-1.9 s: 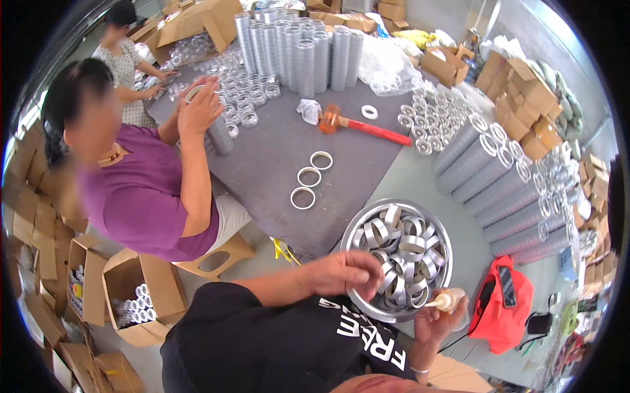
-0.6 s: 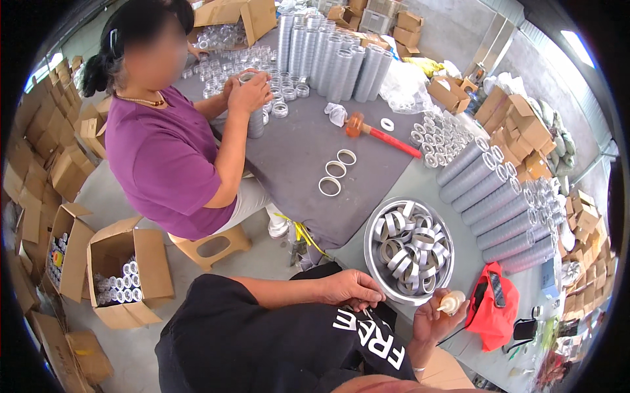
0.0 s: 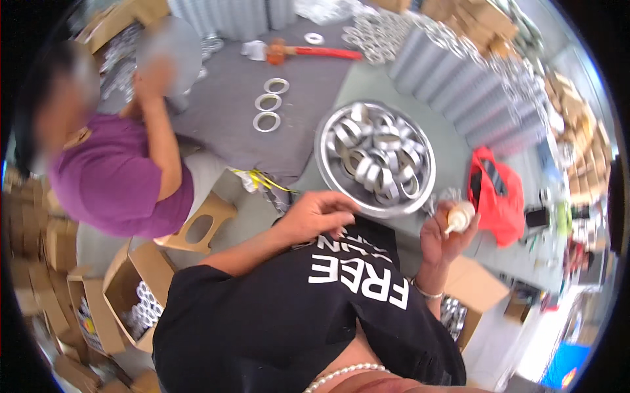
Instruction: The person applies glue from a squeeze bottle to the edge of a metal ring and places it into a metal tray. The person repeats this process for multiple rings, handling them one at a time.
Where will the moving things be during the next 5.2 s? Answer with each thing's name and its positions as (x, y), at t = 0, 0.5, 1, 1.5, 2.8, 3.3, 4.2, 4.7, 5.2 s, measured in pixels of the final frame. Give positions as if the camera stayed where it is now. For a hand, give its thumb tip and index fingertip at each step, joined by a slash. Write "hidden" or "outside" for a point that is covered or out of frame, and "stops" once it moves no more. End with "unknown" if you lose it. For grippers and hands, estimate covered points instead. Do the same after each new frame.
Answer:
glue squeeze bottle: (459, 216) (458, 219) (451, 197) (425, 174) (431, 200) (442, 199) (463, 185) (460, 190) (454, 188)
silver ring: hidden hidden (371, 158) (383, 168) (386, 172) (394, 168) (287, 134) (296, 123) (296, 123)
silver ring: hidden hidden hidden hidden hidden hidden (369, 195) (369, 192) (340, 180)
left hand: (350, 220)/(356, 211) (356, 184)/(372, 159) (366, 180)/(366, 151) (378, 191)/(381, 160) (373, 155)/(389, 172) (386, 199)/(396, 152) (288, 153)/(283, 129) (375, 204)/(373, 176) (337, 191)/(348, 162)
right hand: (481, 217)/(459, 205) (477, 219)/(456, 204) (472, 196)/(445, 181) (449, 170)/(420, 158) (406, 227)/(448, 185) (424, 224)/(457, 184) (481, 183)/(458, 175) (481, 187)/(457, 177) (475, 186)/(450, 175)

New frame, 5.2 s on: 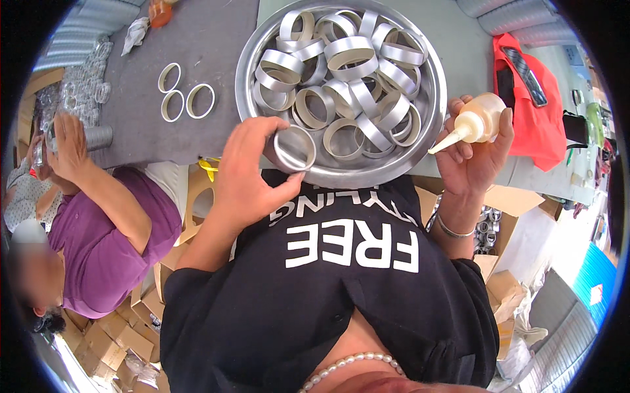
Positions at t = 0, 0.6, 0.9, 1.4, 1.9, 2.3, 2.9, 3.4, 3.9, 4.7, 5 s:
glue squeeze bottle: (478, 119) (430, 238) (417, 228) (456, 189) (462, 119) (485, 118) (483, 124) (487, 128) (486, 196) (452, 212) (470, 180)
silver ring: (292, 148) (332, 158) (332, 163) (353, 185) (292, 162) (199, 99) stops
silver ring: hidden hidden hidden hidden (338, 142) (338, 142) (349, 77) (318, 70) (337, 125) (356, 153) (371, 184)
left hand: (292, 170)/(289, 123) (299, 142)/(342, 145) (320, 164)/(338, 135) (335, 196)/(359, 159) (301, 184)/(278, 127) (212, 121)/(188, 101) (326, 91)/(330, 71) (336, 99)/(328, 42) (316, 106)/(348, 108) (357, 192)/(360, 112) (354, 181)/(380, 156)
right hand: (511, 115)/(471, 98) (398, 279)/(470, 220) (384, 262)/(446, 214) (452, 217)/(471, 145) (498, 111)/(447, 101) (515, 115)/(473, 99) (515, 123)/(478, 107) (518, 128)/(483, 108) (484, 253)/(520, 162) (422, 247)/(480, 181) (482, 193)/(481, 135)

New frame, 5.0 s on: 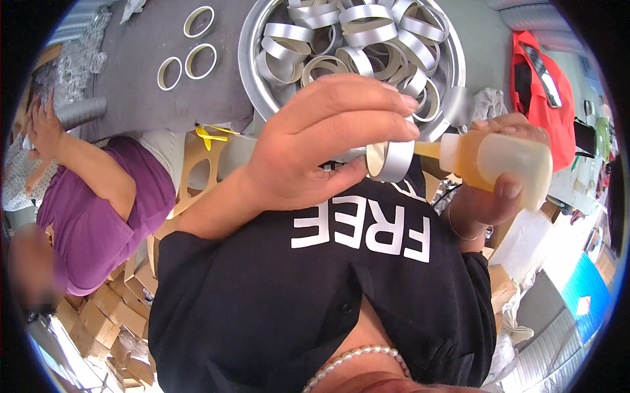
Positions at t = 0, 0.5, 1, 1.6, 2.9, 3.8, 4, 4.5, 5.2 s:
glue squeeze bottle: (492, 165) (498, 107) (510, 111) (501, 116) (466, 190) (506, 111) (501, 111) (495, 117) (468, 108)
silver ring: (390, 157) (304, 112) (197, 50) stops
silver ring: hidden hidden (325, 77) (331, 115) (363, 138) (211, 104) (162, 74) stops
silver ring: hidden hidden hidden hidden hidden (325, 85) (325, 85) (338, 116) (387, 132)
left hand: (369, 153)/(404, 127) (314, 135)/(295, 58) (284, 82)/(259, 37) (336, 136)/(340, 78) (359, 180)/(371, 95) (227, 115)/(207, 80) (268, 80)/(243, 40) (349, 148)/(340, 87) (386, 160)/(394, 98)
right hand: (506, 181)/(505, 122) (530, 109)/(487, 85) (539, 117)/(504, 92) (533, 121)/(497, 94) (428, 223)/(490, 158) (534, 114)/(498, 89) (533, 114)/(495, 89) (527, 121)/(490, 93) (504, 105)/(455, 82)

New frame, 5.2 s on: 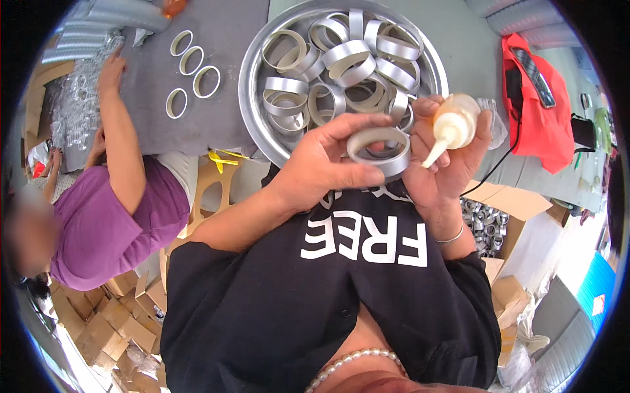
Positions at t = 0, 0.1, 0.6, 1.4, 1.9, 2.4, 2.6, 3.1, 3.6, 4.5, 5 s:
glue squeeze bottle: (456, 122) (457, 120) (443, 215) (470, 174) (483, 124) (483, 124) (487, 131) (492, 185) (431, 207) (469, 117) (488, 122)
silver ring: (379, 152) (387, 164) (354, 145) (374, 162) (231, 108) (223, 29) stops
silver ring: (326, 102) (326, 102) (326, 102) (326, 102) (326, 102) (326, 102) (325, 102) (330, 119) (349, 142) (285, 133) (206, 91)
left hand: (378, 178)/(386, 120) (382, 198)/(397, 139) (329, 128)/(360, 129) (355, 175)/(381, 146) (263, 128)/(214, 80) (326, 130)/(336, 81) (323, 127)/(335, 75) (306, 119)/(335, 102) (332, 131)/(355, 124) (307, 166)/(270, 89) (294, 133)/(279, 85)
right hand: (491, 115)/(440, 99) (495, 117)/(440, 93) (417, 255)/(477, 195) (479, 184)/(482, 130) (510, 119)/(473, 103) (514, 120)/(480, 106) (519, 129)/(485, 108) (501, 238)/(517, 146) (392, 230)/(456, 186) (498, 110)/(455, 98) (518, 120)/(480, 103)

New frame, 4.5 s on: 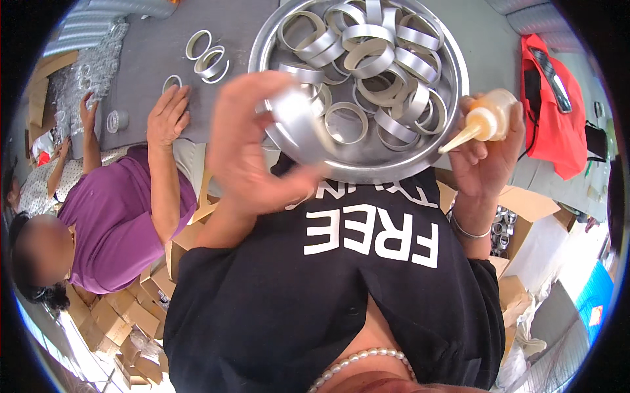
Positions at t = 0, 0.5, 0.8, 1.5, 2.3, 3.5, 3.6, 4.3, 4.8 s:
glue squeeze bottle: (489, 116) (507, 122) (512, 129) (489, 129) (462, 215) (509, 111) (509, 110) (523, 115) (536, 120)
round steel tray: (358, 84) (358, 84) (358, 84) (358, 84) (358, 84) (358, 84) (360, 83) (387, 78) (387, 78)
silver ring: (300, 126) (155, 69) stops
silver ring: (345, 124) (345, 124) (360, 124) (380, 140) (378, 141) (229, 101) (233, 100) (192, 42) (204, 55)
silver ring: hidden hidden (300, 76) (300, 76) (300, 76) (300, 76) (300, 76) (300, 76) (342, 69)
left hand: (321, 160)/(284, 76) (307, 122)/(292, 72) (358, 146)/(362, 97) (370, 159)/(381, 104) (355, 112)/(382, 129) (218, 108)/(219, 86) (223, 107)/(228, 85) (206, 50)/(186, 38) (341, 87)/(337, 63)
right hand: (519, 111)/(476, 95) (536, 123)/(500, 102) (541, 131)/(507, 107) (525, 129)/(480, 100) (423, 251)/(499, 205) (535, 116)/(506, 94) (535, 115)/(506, 93) (546, 122)/(528, 103) (558, 131)/(538, 107)

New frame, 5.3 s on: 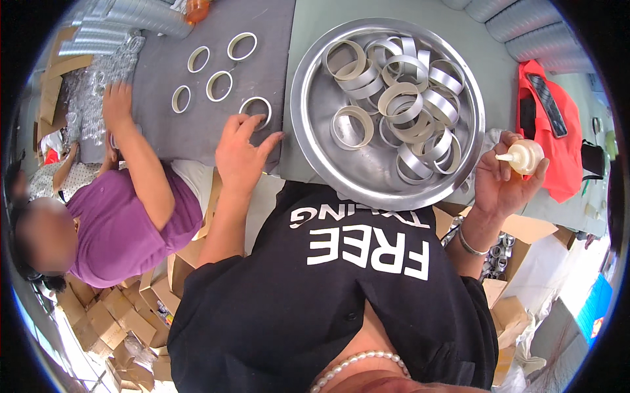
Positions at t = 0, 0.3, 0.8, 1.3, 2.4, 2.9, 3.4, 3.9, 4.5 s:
glue squeeze bottle: (524, 157) (522, 160) (499, 239) (428, 251) (505, 154) (508, 161) (491, 222) (463, 238) (492, 175)
silver ring: (255, 112) (253, 115) (335, 161) (363, 183) (273, 115) (222, 90) stops
silver ring: (352, 127) (352, 127) (352, 127) (352, 127) (352, 127) (359, 128) (374, 162) (388, 173) (398, 204)
left hand: (278, 137)/(261, 117) (267, 130)/(258, 95) (306, 148)/(338, 141) (343, 156)/(377, 163) (288, 131)/(262, 93) (361, 149)/(356, 104) (366, 166)/(378, 128) (381, 213)/(392, 136) (384, 202)/(406, 192)
right hand: (548, 166)/(526, 142) (548, 170)/(518, 139) (492, 290)/(528, 209) (397, 275)/(452, 245) (535, 150)/(496, 132) (542, 166)/(504, 138) (479, 256)/(520, 187) (433, 271)/(489, 212) (515, 171)/(484, 141)

